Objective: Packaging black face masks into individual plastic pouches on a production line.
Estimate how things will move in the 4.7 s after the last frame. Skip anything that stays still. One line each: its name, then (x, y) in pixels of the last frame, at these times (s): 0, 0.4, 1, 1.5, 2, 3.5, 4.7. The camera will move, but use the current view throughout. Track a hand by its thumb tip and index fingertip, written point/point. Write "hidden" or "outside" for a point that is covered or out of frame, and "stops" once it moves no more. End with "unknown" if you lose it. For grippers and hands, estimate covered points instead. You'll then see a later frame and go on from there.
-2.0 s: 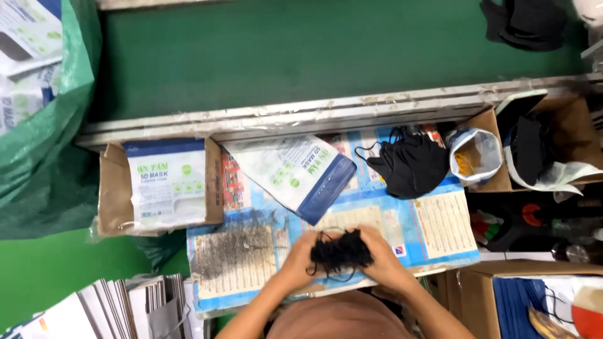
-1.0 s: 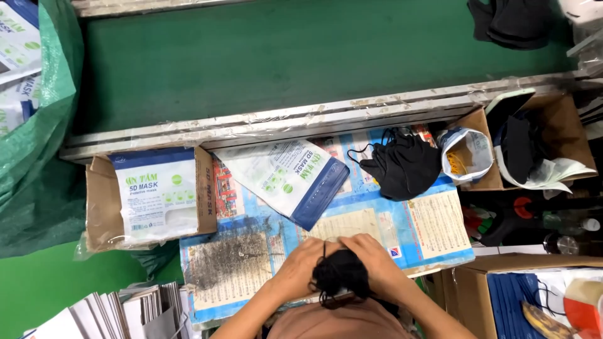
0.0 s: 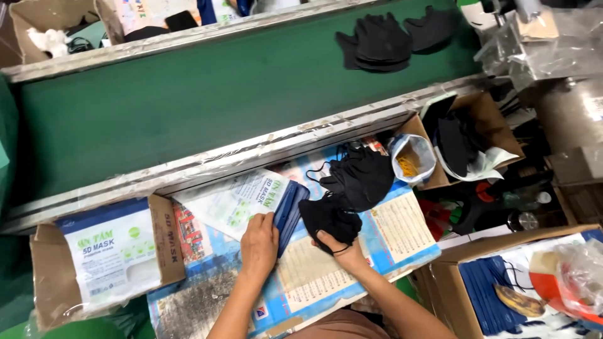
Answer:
stack of black face masks: (330, 222) (311, 228) (335, 232) hidden hidden hidden hidden
white and blue mask pouch: (251, 205) (247, 212) (263, 222) (292, 241) (322, 291) (329, 277) (309, 270)
left hand: (273, 226)/(271, 214) (276, 233)/(273, 223) (299, 255)/(289, 247) (318, 271)/(311, 256) (318, 283)/(313, 274) (327, 277)/(314, 275) (294, 261)/(288, 260)
right hand: (321, 234)/(318, 228) (306, 243)/(298, 224) (314, 246)/(308, 245) (323, 255)/(316, 244) (339, 278)/(335, 268) (327, 279)/(332, 273) (339, 264)/(336, 253)

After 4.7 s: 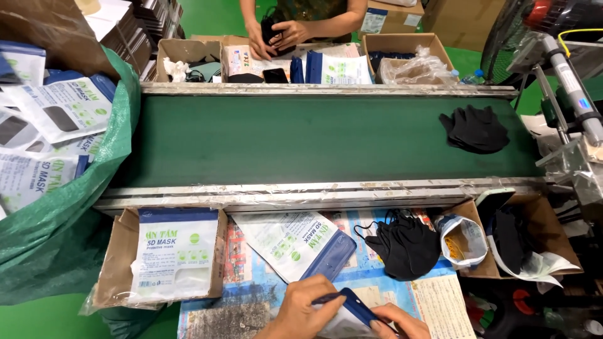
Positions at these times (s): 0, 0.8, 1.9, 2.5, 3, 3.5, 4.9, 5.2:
white and blue mask pouch: (347, 318) (268, 230) hidden hidden hidden hidden hidden hidden
stack of black face masks: (476, 130) (476, 130) (429, 110) (351, 243) (349, 333) (360, 329) (383, 278) (380, 282)
left hand: (341, 300)/(335, 298) (224, 221)/(219, 238) (269, 285)/(262, 283) (296, 296)/(278, 267) (326, 329)/(321, 296) (287, 302)/(341, 325) (321, 265)/(321, 255) (317, 264)/(318, 249)
right hand: (373, 324)/(372, 312) (409, 297)/(412, 279) (415, 139)/(425, 121) (362, 269)/(362, 249) outside/(342, 302) outside/(347, 333) (356, 293)/(353, 289) (354, 298)/(350, 294)

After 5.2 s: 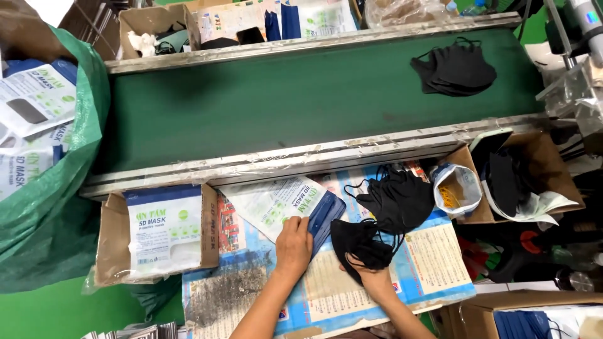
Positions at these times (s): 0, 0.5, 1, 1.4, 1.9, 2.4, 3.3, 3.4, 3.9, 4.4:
stack of black face masks: (361, 248) (333, 238) (358, 275) (365, 292) hidden hidden hidden hidden hidden hidden
white and blue mask pouch: (285, 209) (285, 211) (302, 240) (325, 262) (355, 300) (351, 292) (352, 279) (359, 292) (361, 306) (352, 296)
left hand: (307, 232)/(307, 218) (298, 239)/(297, 237) (326, 270)/(317, 258) (352, 296)/(348, 282) (354, 306)/(358, 277) (341, 263)/(349, 246) (347, 269)/(347, 265) (358, 282)/(356, 278) (364, 292)/(360, 290) (349, 277)/(347, 277)
right hand: (349, 260)/(346, 257) (328, 253)/(328, 242) (344, 268)/(339, 254) (351, 287)/(347, 264) (366, 295)/(361, 289) (367, 270)/(360, 263) (366, 267)/(370, 240) (359, 280)/(360, 245) (362, 289)/(356, 256) (367, 288)/(362, 272)

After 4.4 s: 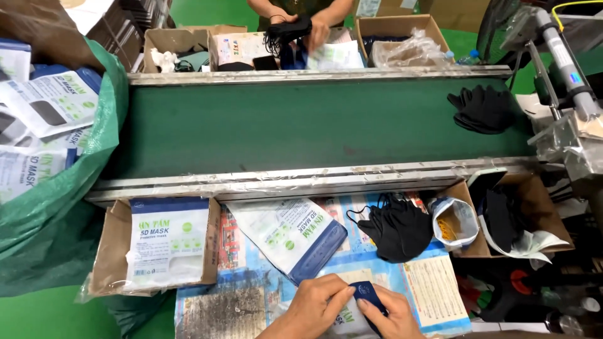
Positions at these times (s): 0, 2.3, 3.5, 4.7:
stack of black face masks: (483, 109) (420, 96) (338, 295) (332, 316)
left hand: (349, 293)/(347, 293) (258, 267)/(251, 267) (274, 280)/(310, 280) (329, 334)/(339, 310)
right hand: (364, 307)/(360, 291) (415, 119)/(420, 103) (360, 321)/(356, 289) (341, 323)/(338, 292)

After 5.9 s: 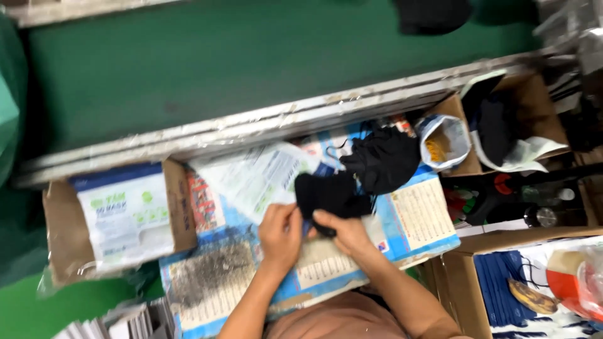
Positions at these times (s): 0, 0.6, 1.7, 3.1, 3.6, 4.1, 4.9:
stack of black face masks: (330, 196) (334, 253) hidden hidden hidden hidden hidden
white and blue mask pouch: (267, 182) (290, 213) (336, 254) (319, 242) (310, 234) hidden hidden
left hand: (296, 211)/(294, 206) (321, 252)/(311, 232) (330, 244)/(329, 234) (321, 254)/(314, 246) (294, 229)/(291, 220) (146, 175)/(151, 175) unknown
right hand: (320, 211)/(314, 205) (331, 239)/(328, 223) (342, 246)/(344, 241) unknown

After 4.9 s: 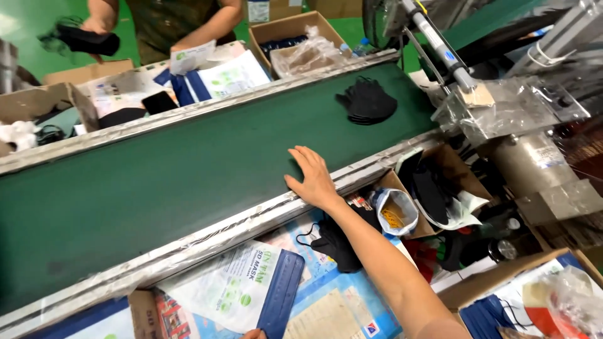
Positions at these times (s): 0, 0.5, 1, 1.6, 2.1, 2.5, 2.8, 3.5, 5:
stack of black face masks: (367, 101) (367, 101) (296, 139) outside outside outside outside (334, 290) (325, 306)
white and blue mask pouch: (243, 290) (243, 290) (243, 290) (243, 290) (243, 290) (243, 290) (243, 290) (243, 290) (265, 292)
right hand: (288, 178)/(292, 150) (302, 153)/(306, 116) (310, 151)/(307, 131) outside/(295, 335) outside outside outside (317, 306)/(312, 294) (318, 319)/(316, 309)

